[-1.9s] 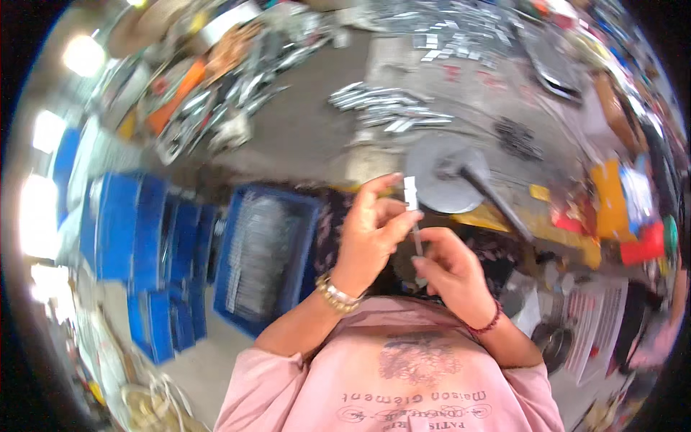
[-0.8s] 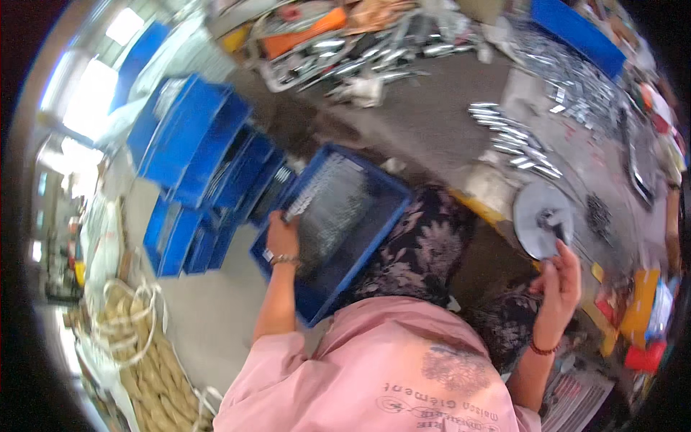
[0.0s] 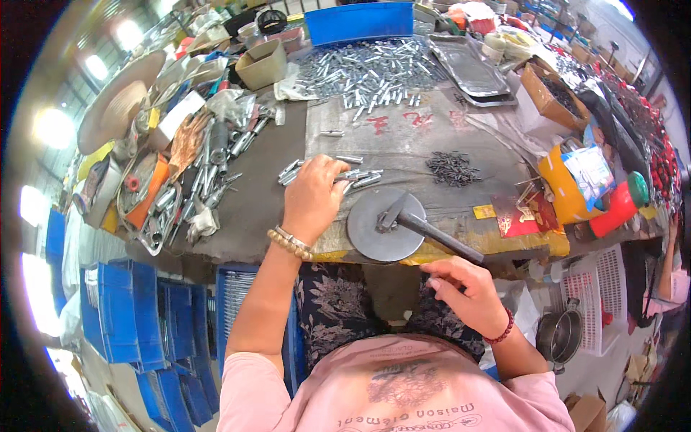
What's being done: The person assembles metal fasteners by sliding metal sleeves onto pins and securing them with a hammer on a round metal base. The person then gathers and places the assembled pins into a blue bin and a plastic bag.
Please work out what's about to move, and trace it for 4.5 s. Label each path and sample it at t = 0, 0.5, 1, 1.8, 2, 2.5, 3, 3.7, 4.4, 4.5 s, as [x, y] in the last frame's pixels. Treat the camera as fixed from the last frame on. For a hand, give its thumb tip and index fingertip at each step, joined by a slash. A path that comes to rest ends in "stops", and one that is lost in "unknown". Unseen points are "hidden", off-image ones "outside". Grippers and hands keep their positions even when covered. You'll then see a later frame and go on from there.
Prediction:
short silver metal sleeve: [341, 180] [354, 223] [367, 242] [366, 247] stops
thin steel rod: hidden [524, 179] [479, 177] [388, 246] [386, 246] [383, 245] [390, 246] [384, 247] hidden hidden
left hand: [341, 183]/[341, 169] [351, 231]/[350, 224] [363, 246]/[362, 237] [359, 252]/[360, 240] [360, 252]/[361, 242] [361, 253]/[363, 243] [360, 253]/[359, 244] [363, 253]/[362, 243] stops
right hand: [433, 283]/[427, 265] [523, 192]/[520, 189] [486, 183]/[486, 174] [413, 252]/[407, 246] [412, 254]/[404, 247] [403, 252]/[398, 248] [478, 189]/[480, 181] [398, 244]/[396, 238] [385, 257]/[386, 251] [386, 258]/[386, 252]

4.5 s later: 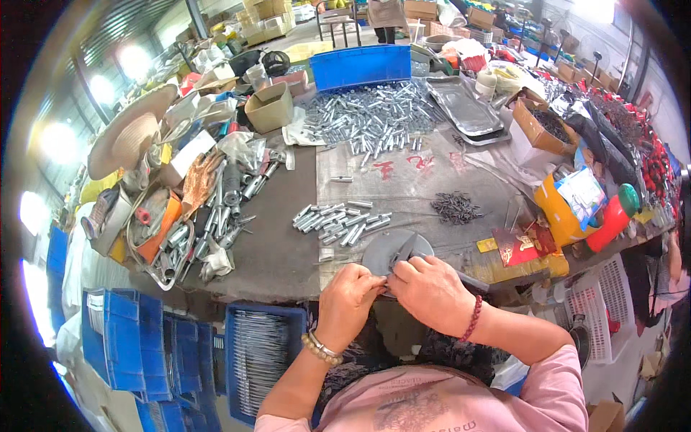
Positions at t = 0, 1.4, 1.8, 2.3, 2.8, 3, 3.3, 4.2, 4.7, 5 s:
hammer with dark handle: [411, 252] [419, 267] [416, 253] [424, 255] stops
short silver metal sleeve: [383, 285] [385, 280] [385, 275] [383, 283] [382, 277] [383, 281] [322, 257] [294, 327] [243, 385] hidden
thin steel rod: hidden [404, 278] [405, 270] [407, 286] [400, 306] [400, 311] [353, 300] [319, 350] [266, 387] hidden
left hand: [376, 288]/[380, 282] [377, 284]/[379, 275] [376, 281]/[377, 273] [374, 286]/[378, 277] [378, 293]/[366, 269] [381, 294]/[366, 271] [331, 272]/[307, 250] [299, 337]/[285, 327] [251, 378]/[239, 380] [246, 378]/[234, 379]
right hand: [401, 292]/[401, 285] [435, 293]/[414, 271] [433, 264]/[424, 247] [428, 291]/[431, 285] [412, 327]/[408, 313] [409, 334]/[406, 318] [424, 301]/[418, 282] [425, 265]/[423, 243] [427, 265]/[424, 245] [412, 276]/[409, 255]

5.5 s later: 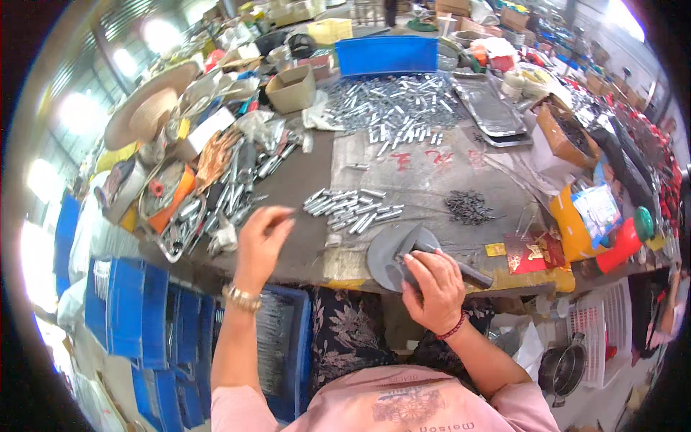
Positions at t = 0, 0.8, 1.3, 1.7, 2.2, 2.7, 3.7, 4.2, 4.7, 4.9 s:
short silver metal sleeve: hidden [345, 220] [377, 267] [375, 274] [388, 273] [386, 273] [383, 277] [383, 277] [381, 275] [390, 274]
left hand: [287, 226]/[287, 215] [344, 224]/[344, 217] [367, 276]/[369, 268] [370, 280]/[370, 272] [383, 280]/[382, 270] [377, 278]/[379, 267] [375, 280]/[376, 272] [375, 279]/[376, 272] [373, 276]/[375, 270] [380, 276]/[381, 268]
right hand: [410, 280]/[410, 255] [502, 249]/[500, 241] [522, 234]/[522, 229] [426, 269]/[431, 264] [432, 282]/[432, 280] [431, 282]/[426, 273] [471, 240]/[470, 234] [490, 204]/[490, 200] [495, 204]/[494, 201] [497, 209]/[496, 198]

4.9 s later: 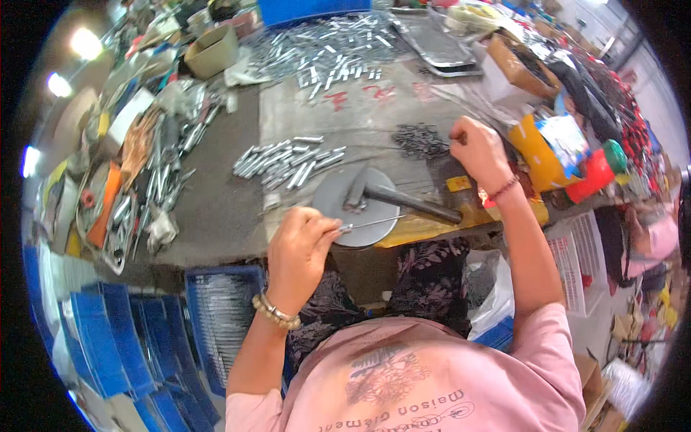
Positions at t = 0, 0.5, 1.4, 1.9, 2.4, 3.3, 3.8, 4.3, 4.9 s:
hammer with dark handle: [398, 199] [398, 199] [386, 207] stops
short silver metal sleeve: [343, 229] [342, 228] [343, 227] [343, 230] [336, 231] [230, 336] [218, 354] hidden hidden
thin steel rod: [378, 221] [365, 226] [377, 225] [376, 226] [364, 257] [257, 343] [241, 354] hidden hidden
left hand: [332, 234]/[332, 224] [330, 235]/[332, 224] [332, 235]/[333, 222] [332, 235]/[332, 224] [324, 243]/[320, 218] [239, 337]/[227, 334] [224, 352]/[214, 355] [207, 263]/[203, 259] [322, 164]/[322, 151]
right hand: [452, 143]/[450, 132] [360, 224]/[333, 181] [412, 223]/[392, 195] [405, 224]/[384, 198] [378, 277]/[377, 264] [396, 222]/[385, 204] [400, 219]/[390, 201] [383, 242]/[371, 225] [414, 255]/[406, 240]

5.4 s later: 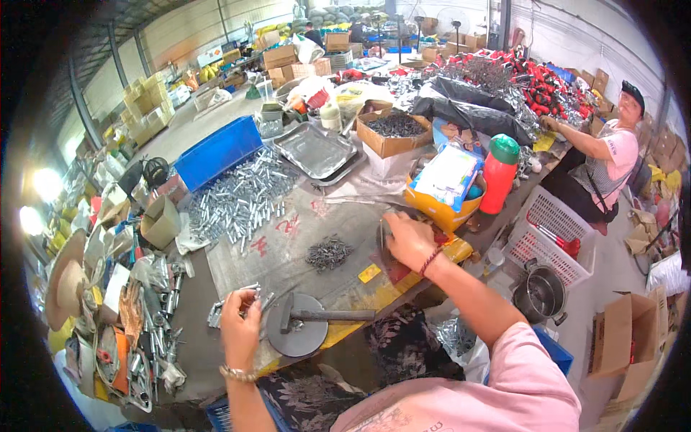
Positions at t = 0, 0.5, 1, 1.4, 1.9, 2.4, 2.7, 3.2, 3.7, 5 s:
short silver metal sleeve: [250, 288] [227, 348] [230, 348] [232, 347] [235, 347] [235, 344] [232, 347] [255, 345] [282, 341] [295, 346]
thin steel rod: hidden [388, 233] [398, 225] [399, 222] [396, 224] [395, 224] [401, 224] [402, 227] [456, 203] [298, 341]
left hand: [260, 307]/[255, 300] [235, 351]/[219, 338] [237, 350]/[222, 344] [237, 349]/[218, 343] [238, 347]/[229, 343] [238, 344]/[230, 339] [234, 348]/[224, 336] [235, 340]/[228, 337] [280, 346]/[273, 333] [294, 350]/[290, 345]
right hand: [391, 233]/[389, 223] [400, 243]/[399, 232] [406, 255]/[406, 238] [408, 251]/[408, 235] [408, 252]/[406, 232] [404, 246]/[400, 227] [405, 243]/[403, 225] [399, 244]/[398, 232] [453, 218]/[452, 203] [326, 331]/[322, 328]

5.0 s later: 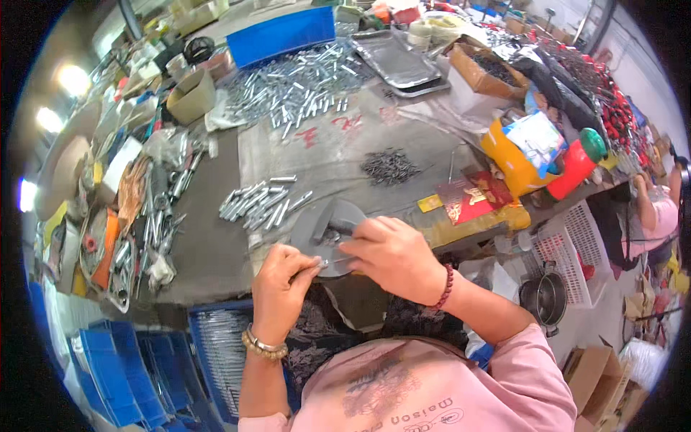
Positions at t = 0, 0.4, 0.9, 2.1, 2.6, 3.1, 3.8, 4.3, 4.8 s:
hammer with dark handle: [345, 227] [345, 227] [345, 227] [345, 227] [345, 227] [345, 227] [345, 227] [370, 222] [367, 240]
thin steel rod: [341, 260] [354, 254] [347, 255] hidden hidden [347, 254] [354, 255] [361, 255] [354, 253]
left hand: [318, 268]/[317, 261] [317, 269]/[315, 260] [313, 270]/[312, 263] [307, 265]/[304, 258] [303, 265]/[305, 257] [321, 262]/[319, 255] [315, 266]/[313, 260] stops
right hand: [365, 256]/[362, 250] [426, 172]/[429, 162] [419, 178]/[417, 172] [319, 271]/[298, 244] [320, 269]/[295, 242] [349, 246]/[327, 214] [326, 272]/[302, 247] [387, 239]/[374, 215] [389, 254]/[368, 234]

